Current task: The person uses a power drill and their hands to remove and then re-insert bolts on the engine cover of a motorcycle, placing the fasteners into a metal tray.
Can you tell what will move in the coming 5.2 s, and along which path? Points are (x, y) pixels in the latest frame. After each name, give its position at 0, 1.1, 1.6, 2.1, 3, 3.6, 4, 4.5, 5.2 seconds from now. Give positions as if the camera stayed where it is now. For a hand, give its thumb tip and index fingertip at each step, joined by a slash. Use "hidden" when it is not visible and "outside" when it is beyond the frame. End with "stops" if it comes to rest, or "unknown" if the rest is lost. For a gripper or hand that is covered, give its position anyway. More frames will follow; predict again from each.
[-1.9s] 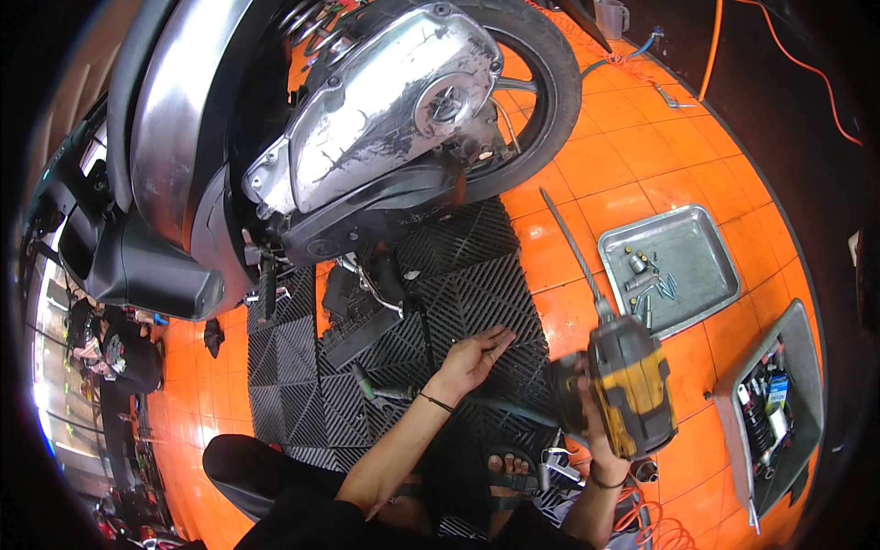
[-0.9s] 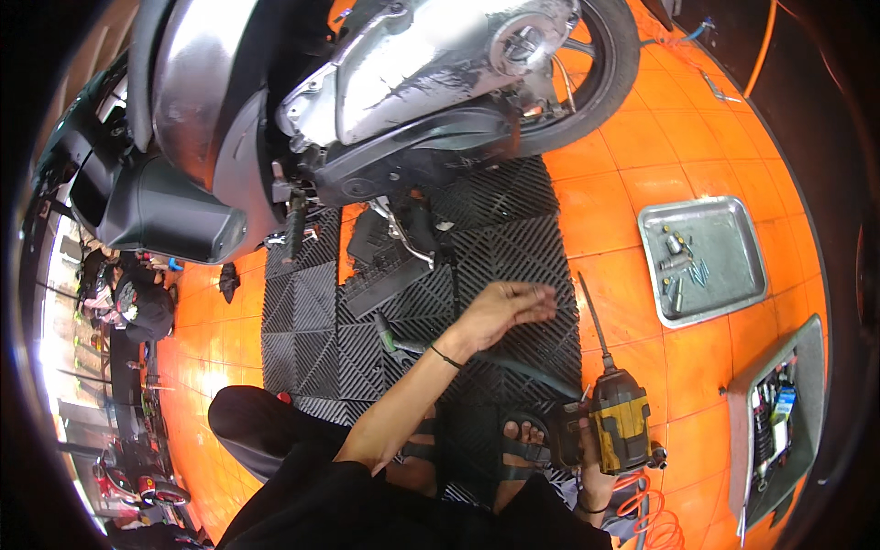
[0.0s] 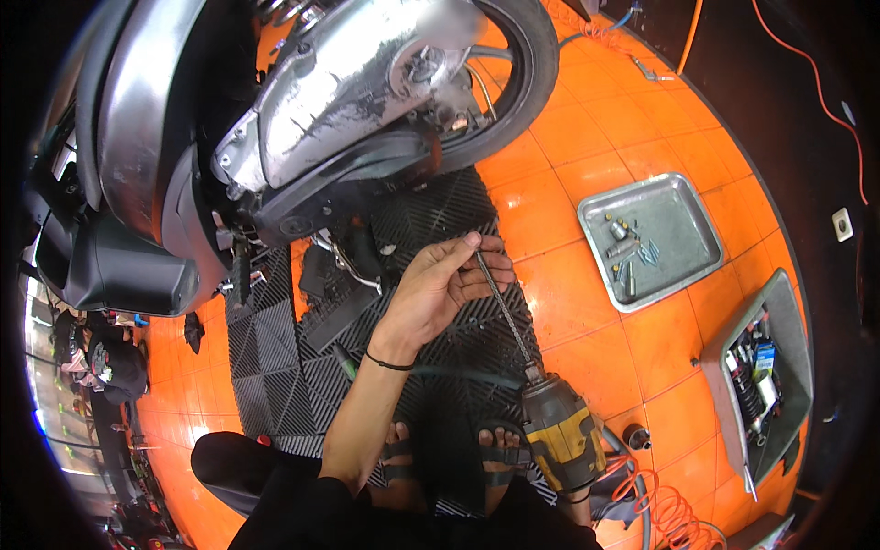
yellow and black cordless impact driver: (561, 433) (632, 137) (621, 132) (630, 119) (620, 89) (621, 68) (617, 103) (665, 391) (679, 401)
long steel screwdriver bit: (505, 311) outside outside outside outside outside (663, 193) (708, 305) (721, 318)
small black screw: (476, 249) outside outside outside outside outside hidden hidden hidden
left hand: (468, 231)/(496, 241) outside outside outside outside outside outside/(498, 2) (599, 284)/(598, 276) (602, 272)/(599, 276)
right hand: (535, 425)/(549, 405) (572, 198)/(579, 151) (570, 210)/(588, 142) (567, 173)/(570, 132) (573, 146)/(587, 108) (574, 143)/(579, 105) (585, 199)/(599, 131) (643, 376)/(636, 378) (655, 378)/(653, 374)

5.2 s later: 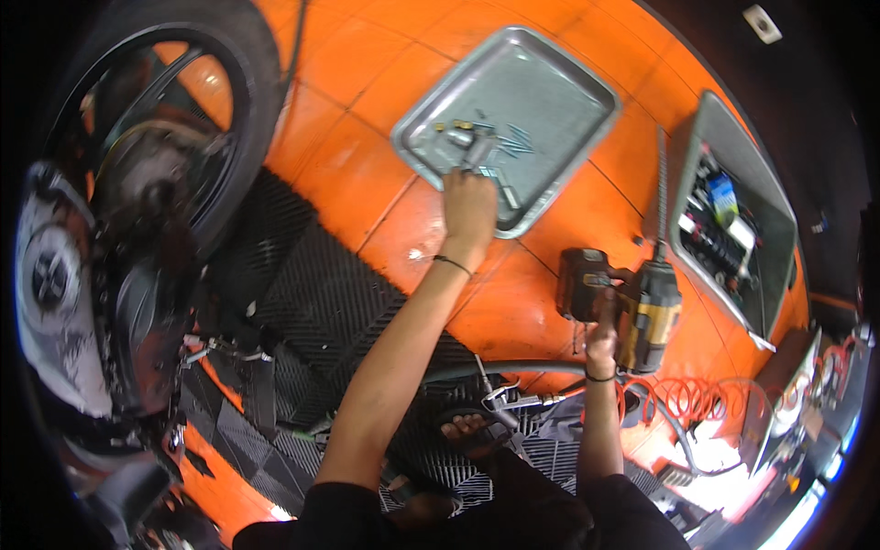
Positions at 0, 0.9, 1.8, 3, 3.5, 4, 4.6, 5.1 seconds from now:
yellow and black cordless impact driver: (643, 313) (553, 417) (385, 486) (217, 474) (213, 487) (203, 481) (188, 468) (467, 400)
long steel screwdriver bit: (661, 190) (453, 280) (240, 418) (130, 388) (133, 412) (130, 412) hidden hidden
small black screw: hidden (239, 312) (179, 391) hidden hidden hidden hidden hidden
left hand: (478, 191)/(478, 196) (211, 323)/(240, 281) (173, 406)/(183, 382) (106, 360)/(112, 337) (114, 387)/(121, 370) (106, 387)/(116, 373) (129, 384)/(116, 359) (296, 317)/(345, 301)
right hand: (602, 297)/(599, 290) (529, 392)/(522, 370) (358, 473)/(327, 452) (210, 444)/(171, 418) (214, 459)/(176, 424) (221, 465)/(172, 424) (217, 451)/(161, 407) (474, 385)/(446, 339)

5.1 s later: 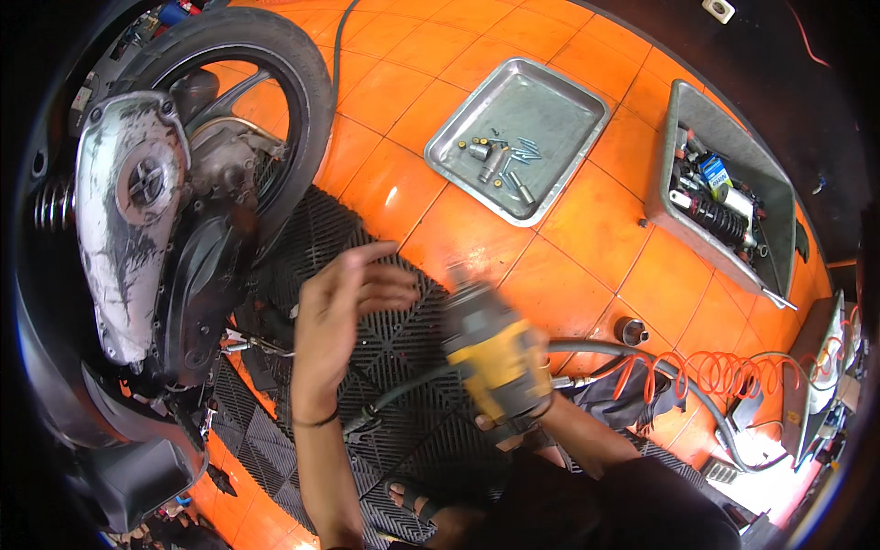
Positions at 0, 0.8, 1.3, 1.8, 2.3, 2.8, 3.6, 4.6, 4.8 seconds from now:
yellow and black cordless impact driver: (495, 357) (657, 288) (654, 300) (660, 295) (674, 271) (640, 248) (469, 428) (379, 469) (261, 465)
long steel screwdriver bit: hidden (655, 176) (656, 190) (660, 186) (647, 169) (625, 142) (317, 372) (247, 416) (167, 391)
small black screw: hidden hidden hidden hidden hidden hidden (224, 421) (197, 390) (136, 345)
left hand: (347, 252)/(385, 254) (477, 152)/(474, 145) (484, 142)/(492, 132) (494, 132)/(498, 132) (493, 114)/(504, 120) (358, 293)/(373, 283) (212, 427)/(221, 407) (189, 395)/(204, 373) (131, 356)/(148, 339)
right hand: (500, 341)/(472, 304) (619, 264)/(623, 258) (623, 269)/(622, 271) (626, 265)/(629, 264) (635, 264)/(642, 247) (562, 266)/(569, 233) (434, 432)/(413, 397) (360, 471)/(325, 434) (271, 474)/(224, 434)

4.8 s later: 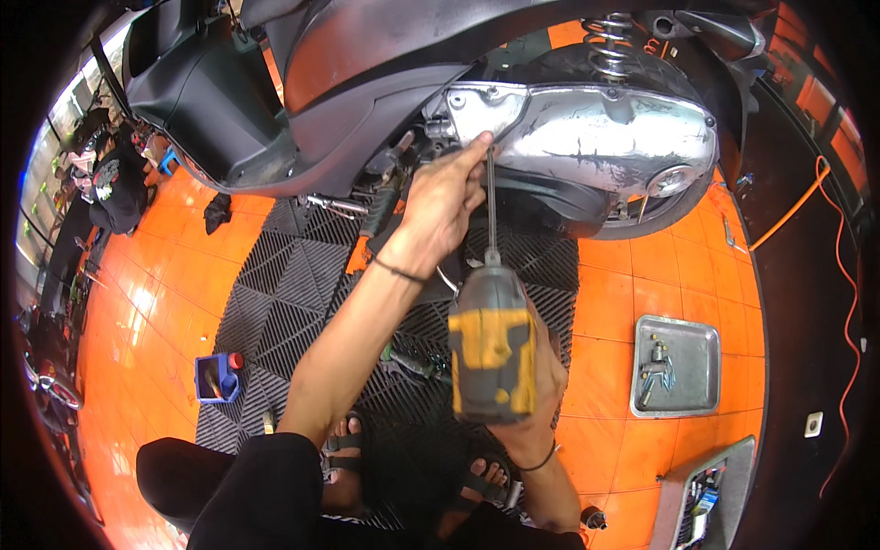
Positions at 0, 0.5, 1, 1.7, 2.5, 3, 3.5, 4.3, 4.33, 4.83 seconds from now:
yellow and black cordless impact driver: (491, 344) (464, 252) (462, 253) (452, 251) (461, 252) (451, 249) (459, 249) (484, 299) (494, 314) hidden
long steel screwdriver bit: (491, 203) (485, 134) (481, 133) (482, 133) (486, 123) (484, 120) (486, 122) (478, 162) (483, 169) hidden
small black screw: (491, 142) (487, 95) (487, 93) (496, 92) (493, 92) (493, 90) (495, 89) (490, 100) (490, 100) hidden
left hand: (484, 137)/(494, 155) (489, 101)/(476, 108) (481, 99)/(475, 104) (483, 122)/(490, 156) (498, 117)/(487, 154) (493, 114)/(481, 148) (497, 111)/(483, 145) (451, 201)/(474, 221) (445, 228)/(465, 244) (436, 320)/(453, 324)
right hand: (473, 353)/(514, 300) (435, 281)/(501, 215) (444, 277)/(503, 213) (446, 270)/(502, 211) (451, 270)/(501, 209) (451, 267)/(499, 205) (463, 259)/(496, 208) (477, 303)/(514, 248) (476, 314)/(512, 262) unknown

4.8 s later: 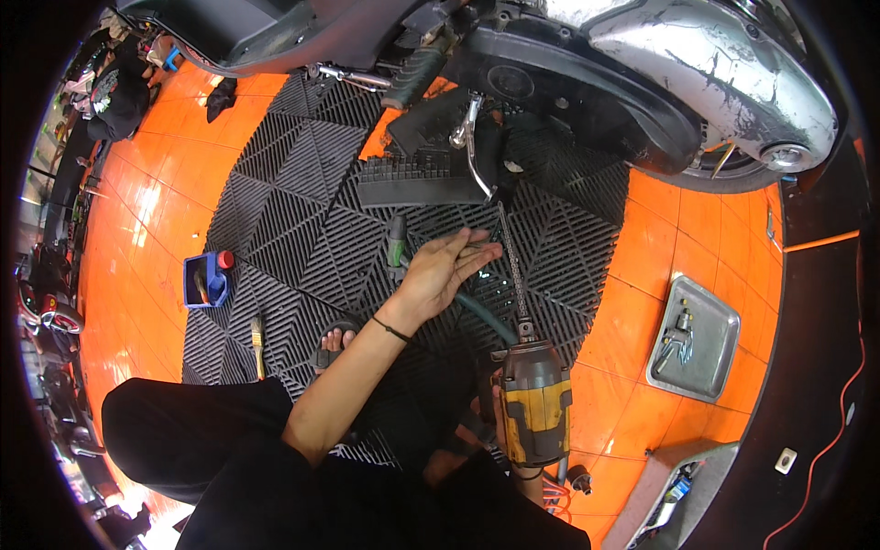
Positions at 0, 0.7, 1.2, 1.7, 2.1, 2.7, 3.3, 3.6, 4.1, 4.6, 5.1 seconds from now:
yellow and black cordless impact driver: hidden hidden hidden hidden hidden hidden hidden (537, 255) (598, 226) (535, 229) (481, 201)
long steel screwdriver bit: hidden hidden hidden hidden hidden (519, 272) (511, 218) (528, 99) (542, 51) (517, 56) (498, 51)
small black screw: hidden (497, 227) (504, 224) (499, 216) (516, 204) (506, 201) (507, 145) (518, 41) hidden hidden hidden
left hand: (462, 226)/(480, 234) (487, 223)/(497, 220) (494, 224)/(507, 217) (497, 215)/(502, 208) (506, 196)/(516, 195) (493, 191)/(518, 196) (493, 143)/(514, 154) (503, 41)/(526, 48) (490, 11)/(528, 11) (474, 8)/(520, 5) (444, 14)/(514, 2)

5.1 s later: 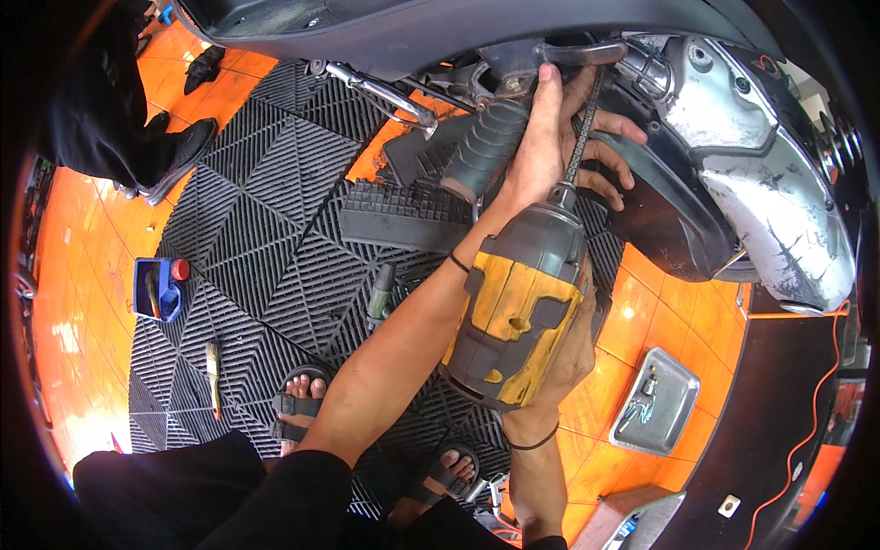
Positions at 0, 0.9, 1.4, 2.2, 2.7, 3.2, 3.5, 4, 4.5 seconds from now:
yellow and black cordless impact driver: (517, 308) (500, 248) (438, 212) (465, 206) (458, 168) (420, 411) (467, 458) (486, 435) (572, 393)
long steel screwdriver bit: (584, 129) (530, 126) (502, 80) (519, 82) hidden hidden hidden (703, 425) (703, 425)
left hand: (539, 58)/(600, 60) (493, 337)/(475, 215) (368, 292)/(422, 207) (372, 278)/(450, 173) (299, 172)/(433, 116) (500, 278)/(481, 304) (579, 333)/(558, 353) (639, 375)/(631, 359) (618, 390)/(621, 342)
right hand: (503, 301)/(567, 251) (458, 268)/(557, 210) (447, 257)/(530, 185) (486, 251)/(560, 186) (476, 234)/(556, 173) (392, 409)/(498, 381) (440, 461)/(516, 432) (453, 451)/(527, 410) (525, 388)/(592, 364)

